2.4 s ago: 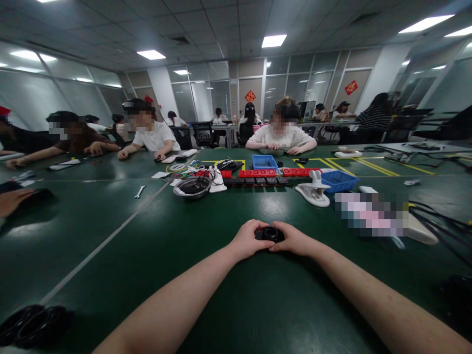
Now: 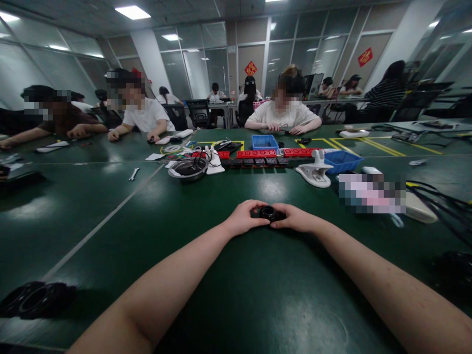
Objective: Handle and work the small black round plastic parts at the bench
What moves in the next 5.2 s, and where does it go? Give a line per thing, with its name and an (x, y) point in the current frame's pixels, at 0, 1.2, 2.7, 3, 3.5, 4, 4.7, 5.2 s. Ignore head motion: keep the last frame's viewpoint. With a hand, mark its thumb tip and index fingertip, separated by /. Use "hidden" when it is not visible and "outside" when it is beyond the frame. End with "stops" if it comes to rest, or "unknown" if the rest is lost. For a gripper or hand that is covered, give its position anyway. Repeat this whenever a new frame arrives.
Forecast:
right hand: (272, 226)/(264, 216) (264, 223)/(266, 210) (262, 222)/(270, 215) (267, 226)/(260, 210) (269, 225)/(262, 213) (266, 226)/(267, 215) (271, 227)/(262, 215) (271, 225)/(263, 215)

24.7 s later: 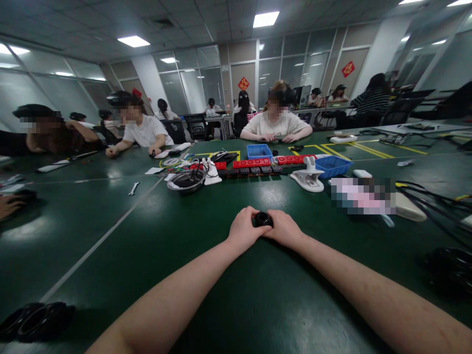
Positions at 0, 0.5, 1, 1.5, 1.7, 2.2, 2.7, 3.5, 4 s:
right hand: (261, 230)/(268, 224) (265, 234)/(258, 221) (267, 233)/(264, 225) (264, 234)/(269, 223) (262, 232)/(269, 222) (262, 233)/(260, 217) (267, 233)/(258, 221) (262, 234)/(269, 223) (263, 235)/(261, 221)

